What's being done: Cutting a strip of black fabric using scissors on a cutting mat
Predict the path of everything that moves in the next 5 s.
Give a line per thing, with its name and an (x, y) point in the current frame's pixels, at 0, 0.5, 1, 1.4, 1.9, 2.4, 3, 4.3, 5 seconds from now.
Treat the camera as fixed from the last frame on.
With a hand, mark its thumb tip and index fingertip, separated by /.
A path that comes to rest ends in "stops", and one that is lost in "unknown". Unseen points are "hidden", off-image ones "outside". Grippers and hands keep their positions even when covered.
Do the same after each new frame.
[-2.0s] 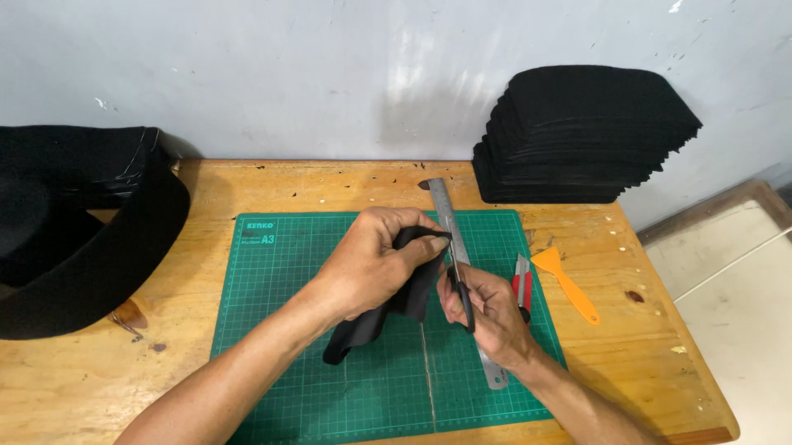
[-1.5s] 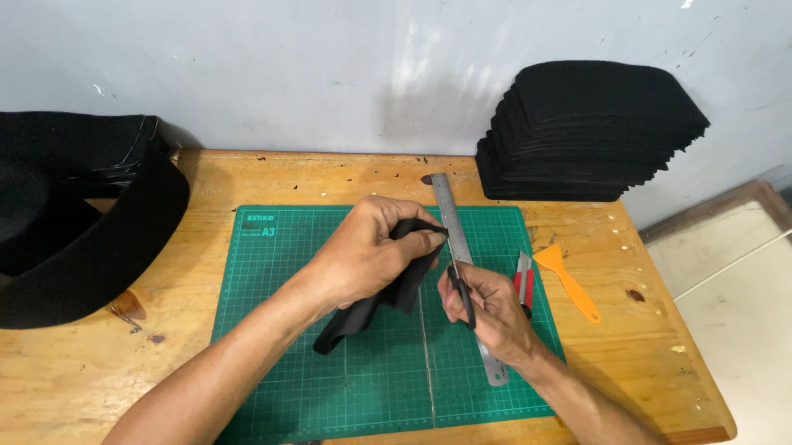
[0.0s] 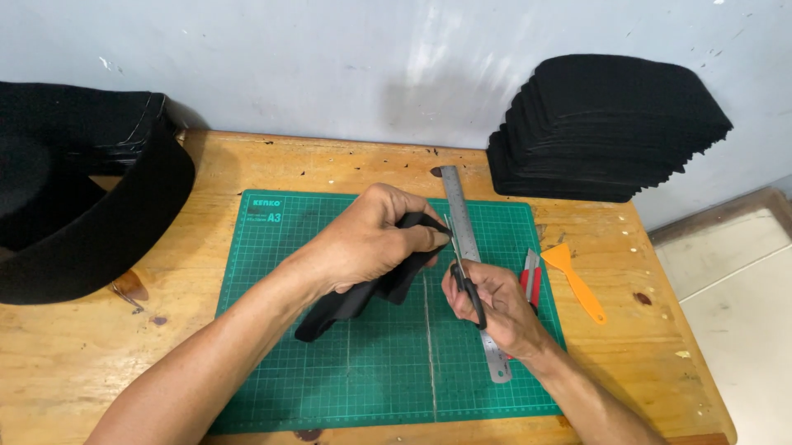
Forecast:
black fabric strip: (371, 288) (375, 289) (368, 288) (362, 284) (359, 282) (352, 279) (391, 269) (415, 275) (407, 274)
black-handled scissors: (462, 268) (462, 268) (461, 270) (458, 271) (453, 273) (449, 271) (489, 247) (472, 260) (470, 262)
left hand: (438, 242)/(446, 253) (440, 239)/(446, 250) (437, 241)/(446, 250) (429, 244)/(440, 250) (424, 249)/(433, 256) (414, 250)/(418, 261) (443, 218)/(449, 216) (461, 215)/(459, 220) (456, 217)/(456, 221)
right hand: (452, 294)/(455, 311) (451, 294)/(456, 310) (448, 296)/(455, 311) (445, 299)/(452, 313) (440, 299)/(449, 315) (436, 298)/(454, 314) (478, 266)/(474, 286) (476, 276)/(468, 306) (477, 277)/(465, 306)

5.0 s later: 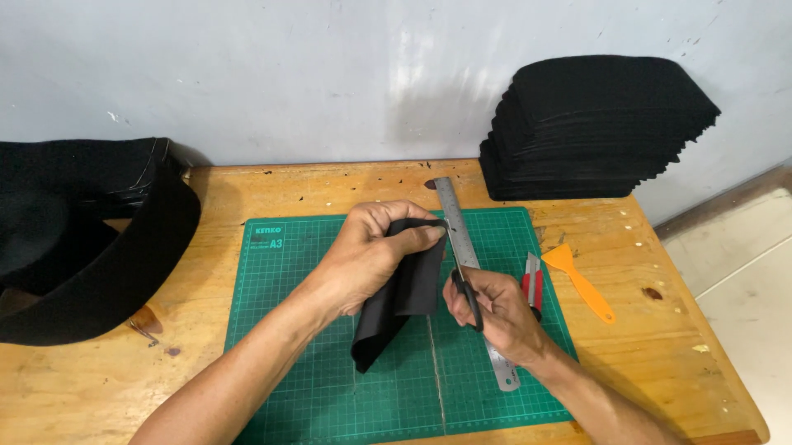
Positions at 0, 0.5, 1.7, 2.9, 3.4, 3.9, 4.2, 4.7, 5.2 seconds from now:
black fabric strip: (397, 292) (389, 291) (352, 295) (339, 296) (338, 292) (352, 294) (347, 295) (347, 300) (340, 297)
black-handled scissors: (460, 274) (458, 275) (450, 284) (443, 291) (449, 286) (455, 286) (450, 287) stops
left hand: (441, 232)/(441, 236) (434, 234)/(442, 229) (411, 252)/(416, 253) (406, 259)/(414, 256) (406, 257)/(413, 256) (415, 254)/(420, 255) (413, 263)/(416, 265) (419, 267)/(425, 266) (411, 266)/(419, 265)
right hand: (467, 288)/(461, 317) (444, 296)/(451, 318) (441, 313)/(458, 323) (431, 317)/(458, 329) (440, 310)/(466, 324) (451, 308)/(467, 327) (444, 315)/(451, 325) (441, 320)/(454, 324) (436, 318)/(460, 332)

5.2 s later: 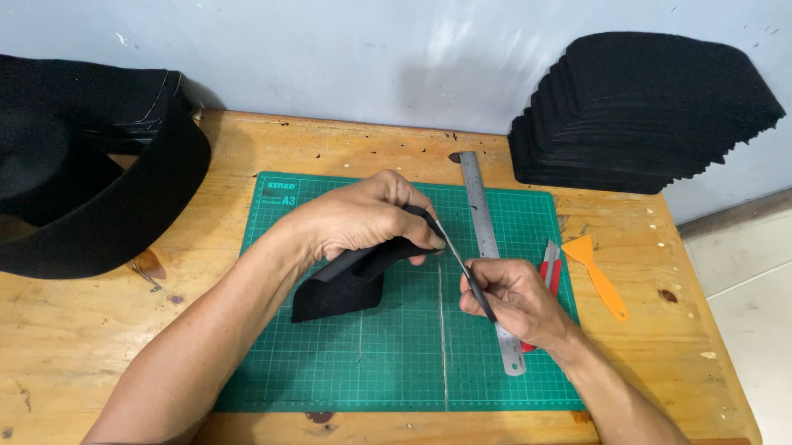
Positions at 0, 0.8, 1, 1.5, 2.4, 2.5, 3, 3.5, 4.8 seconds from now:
black fabric strip: (359, 266) (381, 257) (403, 244) (432, 232) (444, 263) (444, 264) (442, 263) (440, 262) (419, 259)
black-handled scissors: (468, 271) (498, 243) (530, 227) (515, 238) (495, 249) (498, 254) (493, 253) (491, 250) (514, 239)
left hand: (437, 242)/(444, 242) (438, 210)/(450, 202) (449, 200)/(458, 157) (462, 188)/(442, 158) (478, 209)/(472, 195) (481, 209)/(472, 195) (477, 207)/(470, 194) (474, 208)/(468, 195) (464, 223)/(458, 183)
right hand: (453, 297)/(476, 314) (479, 261)/(492, 283) (520, 240)/(503, 267) (492, 257)/(497, 281) (475, 270)/(494, 292) (477, 276)/(492, 296) (471, 275)/(488, 294) (473, 271)/(491, 292) (489, 259)/(503, 285)

